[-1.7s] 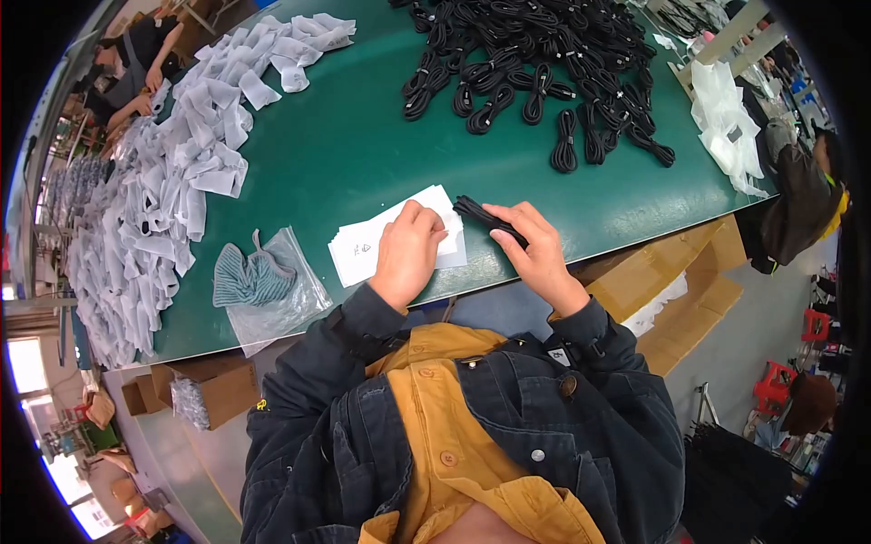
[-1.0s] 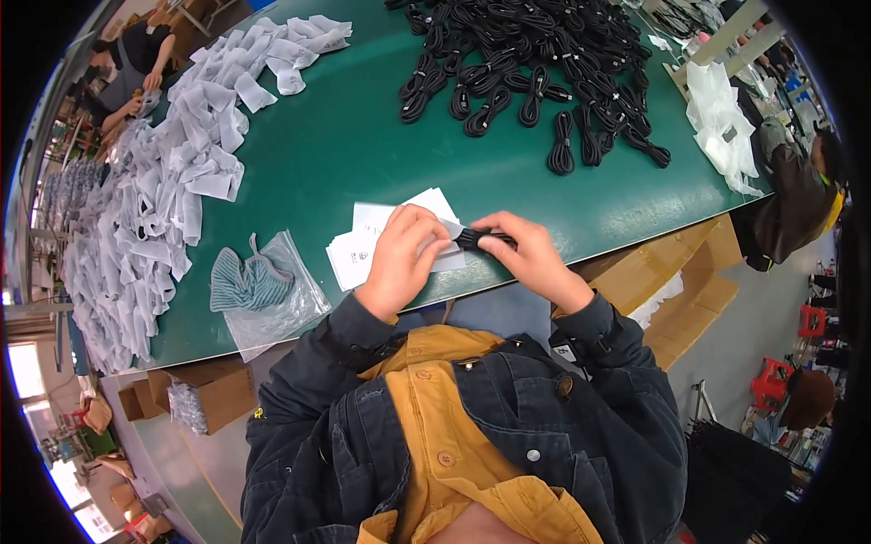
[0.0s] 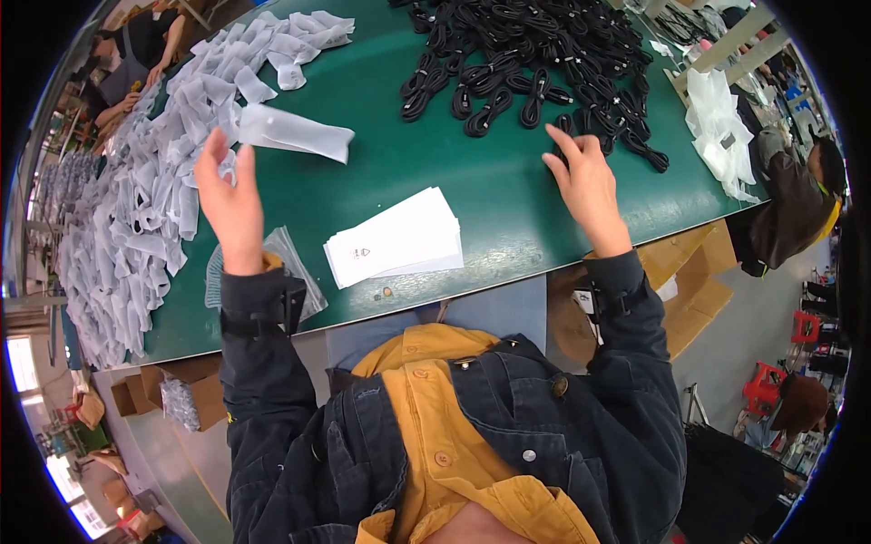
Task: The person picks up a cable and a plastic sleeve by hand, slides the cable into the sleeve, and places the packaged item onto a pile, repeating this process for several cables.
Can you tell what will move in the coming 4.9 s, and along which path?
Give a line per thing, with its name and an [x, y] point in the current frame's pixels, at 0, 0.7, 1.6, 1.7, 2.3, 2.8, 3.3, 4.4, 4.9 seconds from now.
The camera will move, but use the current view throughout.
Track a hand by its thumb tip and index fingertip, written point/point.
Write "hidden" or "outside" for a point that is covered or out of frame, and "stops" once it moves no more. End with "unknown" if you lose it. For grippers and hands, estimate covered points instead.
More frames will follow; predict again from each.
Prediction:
coiled black cable: [563, 133] [499, 204] [474, 234] [448, 221] hidden hidden hidden hidden hidden
coiled black cable: [587, 124] [587, 124] [587, 124] [587, 124] [556, 166] [539, 181] [488, 242] [484, 270] hidden
translucent plastic sleeve: [295, 133] [294, 105] stops
translucent plastic sleeve: hidden [386, 236] [410, 213] [420, 229] [290, 139] stops
translucent plastic sleeve: hidden hidden hidden hidden hidden [384, 250] [384, 252] [408, 242] [390, 172]
left hand: [257, 147]/[255, 138] [432, 228]/[427, 228] [437, 225]/[433, 222] [412, 198]/[407, 196] [426, 233]/[417, 197] [435, 269]/[430, 234] [437, 254]/[429, 250] [449, 261]/[448, 257] [349, 155]/[353, 155]
right hand: [553, 159]/[556, 142] [523, 221]/[522, 208] [478, 240]/[474, 222] [476, 228]/[468, 208] [553, 188]/[565, 171] [540, 202]/[547, 173] [502, 254]/[498, 222] [480, 273]/[474, 249] [563, 154]/[576, 132]

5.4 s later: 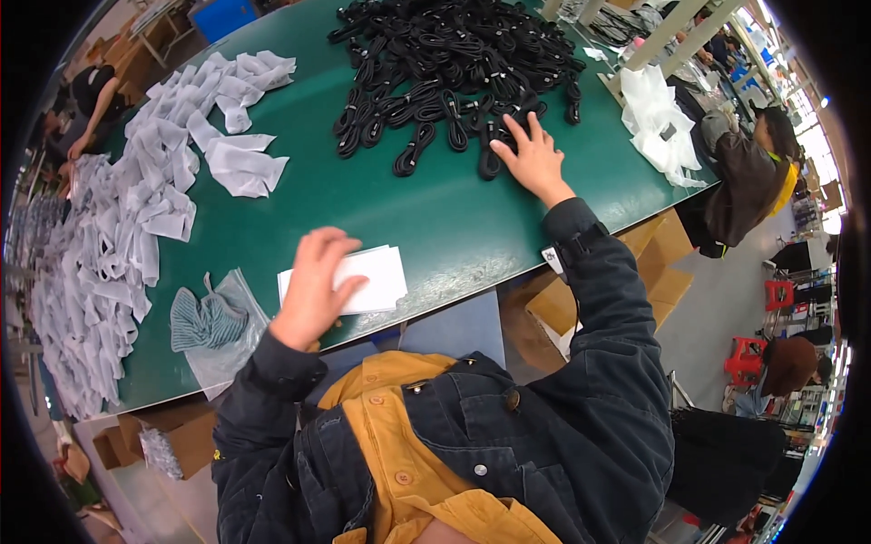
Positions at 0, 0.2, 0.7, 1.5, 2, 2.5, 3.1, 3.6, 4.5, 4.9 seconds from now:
coiled black cable: [490, 150] [490, 150] [407, 183] [424, 275] [424, 280] hidden hidden hidden hidden hidden
coiled black cable: hidden hidden [481, 177] [481, 177] [481, 177] [476, 172] [481, 173] [462, 211] [400, 266] [373, 243]
translucent plastic sleeve: hidden hidden [340, 281] [340, 290] [362, 290] [261, 184] [244, 167] stops
translucent plastic sleeve: hidden hidden hidden hidden hidden hidden [336, 283] [337, 287] [353, 280] [357, 255]
left hand: [354, 272]/[351, 240] [381, 300]/[376, 274] [389, 286]/[382, 279] [376, 282]/[374, 279] [386, 276]/[382, 272] [224, 175]/[225, 168] [392, 288]/[384, 284] [382, 280]/[377, 279] [376, 269]/[369, 266] [351, 237]/[350, 239]
right hand: [492, 146]/[507, 119] [463, 170]/[461, 141] [425, 201]/[412, 177] [434, 286]/[426, 263] [422, 289]/[408, 265] [488, 178]/[482, 158] [475, 188]/[490, 182] [478, 226]/[482, 213] [418, 268]/[406, 256] [388, 252]/[374, 233]

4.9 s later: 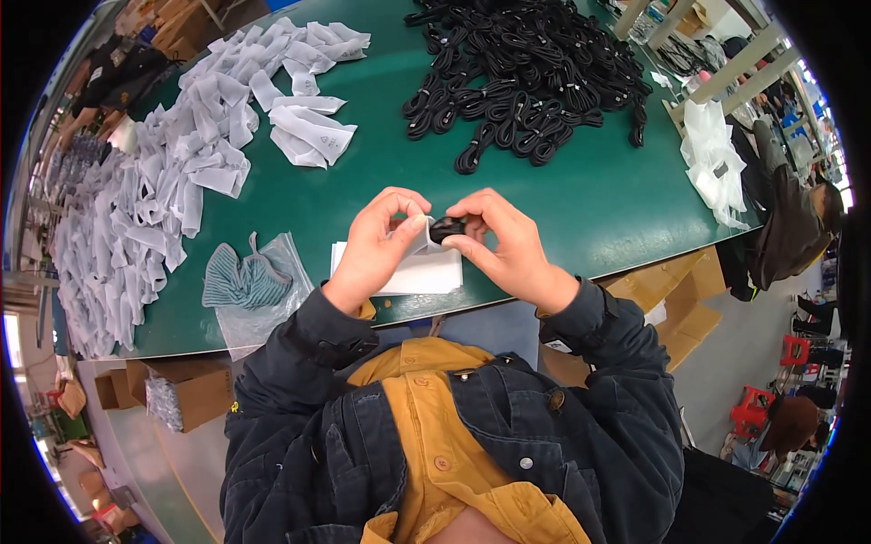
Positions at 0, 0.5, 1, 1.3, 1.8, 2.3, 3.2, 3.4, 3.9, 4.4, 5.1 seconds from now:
coiled black cable: [446, 228] [413, 173] hidden hidden hidden hidden hidden hidden hidden hidden hidden
coiled black cable: hidden hidden hidden [486, 138] [484, 229] [487, 273] [473, 238] [443, 222] hidden hidden hidden
coiled black cable: hidden hidden hidden hidden hidden hidden hidden hidden hidden [517, 203] [480, 263]
translucent plastic sleeve: [419, 238] [410, 203] [390, 171] [316, 97] [345, 74] stops
translucent plastic sleeve: hidden hidden hidden hidden [387, 267] [390, 270] [431, 249] [424, 234] [340, 120] stops
left hand: [420, 219]/[418, 221] [383, 146]/[401, 144] [335, 125]/[355, 118] [380, 209]/[373, 185] [441, 268]/[436, 264] [436, 264]/[432, 261] [429, 226]/[422, 227] [415, 203]/[418, 204] [426, 253]/[425, 231] [437, 269]/[432, 265] [429, 265]/[427, 262]
right hand: [455, 240]/[446, 219] [428, 183]/[414, 152] [434, 130]/[438, 132] [470, 157]/[479, 148] [492, 245]/[492, 223] [499, 284]/[492, 261] [470, 248]/[490, 235] [459, 236]/[468, 218] [530, 165]/[530, 152] [532, 217]/[530, 203] [501, 263]/[486, 261]

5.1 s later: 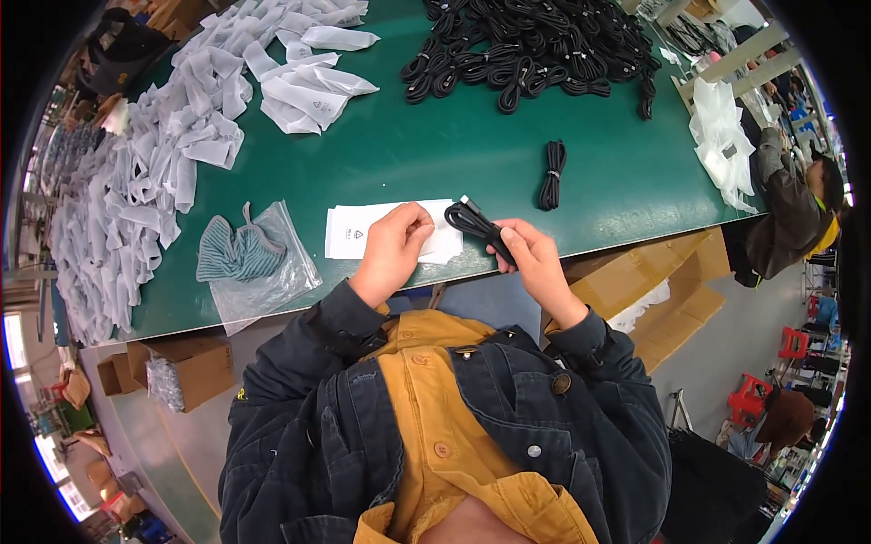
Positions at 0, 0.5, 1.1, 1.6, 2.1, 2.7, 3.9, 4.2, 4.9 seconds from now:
coiled black cable: [480, 230] [478, 231] [474, 246] [473, 250] [432, 235] hidden hidden hidden hidden
coiled black cable: [551, 174] [551, 174] [551, 174] [551, 174] [551, 174] [558, 178] [493, 227] [484, 245] [475, 233]
translucent plastic sleeve: [386, 231] [385, 236] [394, 241] [428, 248] [427, 229] [362, 86] stops
translucent plastic sleeve: hidden hidden hidden hidden hidden hidden [384, 229] [384, 233] [390, 200]
left hand: [427, 231]/[425, 229] [428, 233]/[426, 230] [435, 234]/[431, 232] [437, 226]/[432, 224] [430, 186]/[437, 195] [269, 235]/[252, 209] [436, 231]/[432, 227] [433, 225]/[432, 224] [438, 222]/[436, 218]
right hand: [502, 230]/[487, 228] [499, 234]/[487, 232] [486, 255]/[477, 237] [472, 263]/[456, 246] [455, 234]/[456, 215] [563, 192]/[567, 173] [501, 239]/[497, 215] [494, 250]/[481, 240] [482, 218]/[477, 219]

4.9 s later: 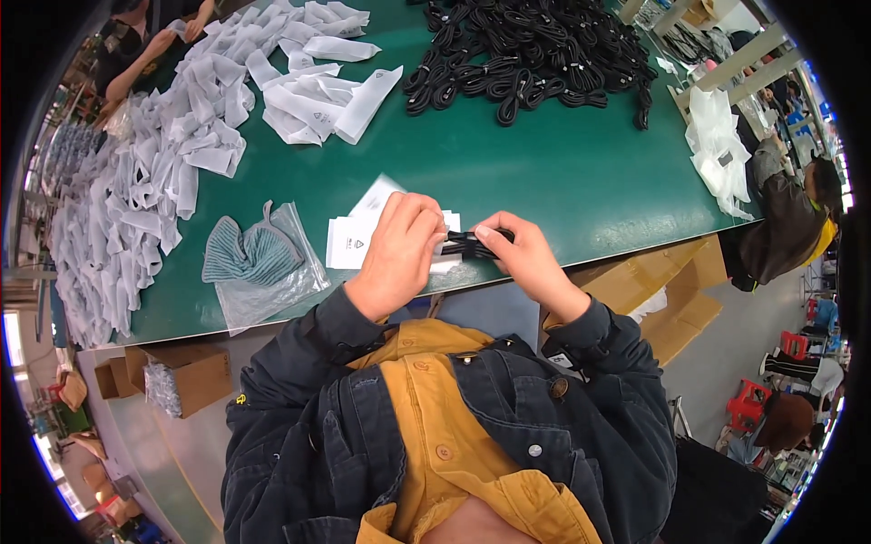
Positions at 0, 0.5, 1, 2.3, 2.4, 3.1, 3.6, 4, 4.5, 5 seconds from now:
coiled black cable: [474, 243] [447, 247] hidden hidden hidden hidden hidden hidden hidden hidden
coiled black cable: hidden hidden hidden [462, 113] [464, 109] [471, 252] [460, 260] [470, 249] [426, 223] hidden
translucent plastic sleeve: [391, 211] [425, 236] [385, 150] [391, 136] stops
translucent plastic sleeve: hidden hidden hidden [387, 244] [387, 244] [389, 245] [411, 254] [428, 242] [408, 230] [355, 120]
left hand: [437, 233]/[436, 228] [419, 216]/[415, 212] [348, 115]/[360, 108] [437, 248]/[431, 241] [436, 247]/[430, 240] [428, 244]/[423, 240] [417, 242]/[414, 239] [431, 240]/[426, 238] [406, 199]/[403, 201] [423, 235]/[420, 219]
right hand: [481, 229]/[475, 229] [464, 241]/[461, 232] [443, 176]/[423, 149] [477, 119]/[482, 106] [485, 110]/[490, 100] [495, 262]/[492, 247] [488, 262]/[480, 251] [472, 258]/[472, 237] [457, 223]/[441, 200] [495, 189]/[492, 169]

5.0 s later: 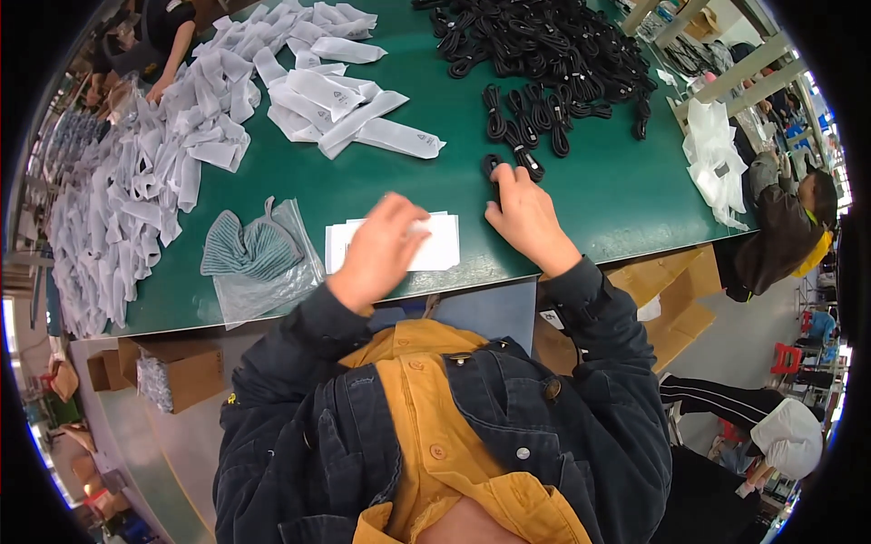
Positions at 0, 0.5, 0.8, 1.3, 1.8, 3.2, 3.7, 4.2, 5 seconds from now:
coiled black cable: [493, 170] [486, 231] [479, 250] [479, 248] hidden hidden hidden hidden hidden
coiled black cable: [524, 154] [524, 154] [524, 154] [524, 154] [524, 154] [488, 250] [472, 264] [450, 211] hidden
coiled black cable: [494, 113] [494, 113] [494, 113] [494, 113] [494, 113] [494, 113] [494, 113] [494, 113] [464, 152]
translucent plastic sleeve: hidden [385, 245] [386, 246] [398, 224] [372, 160] [280, 122] stops
translucent plastic sleeve: hidden hidden hidden hidden hidden [383, 245] [398, 238] [412, 235] [288, 150]
left hand: [424, 237]/[422, 220] [432, 245]/[428, 242] [431, 246]/[428, 242] [440, 245]/[440, 241] [327, 132]/[337, 128] [430, 246]/[429, 243] [442, 252]/[439, 247] [416, 203]/[410, 202] [439, 256]/[436, 246]
right hand: [496, 195]/[493, 175] [491, 243]/[487, 218] [487, 258]/[481, 236] [475, 252]/[472, 226] [503, 183]/[505, 158] [498, 259]/[489, 238] [478, 270]/[471, 247] [450, 226]/[448, 201] [469, 166]/[467, 147]

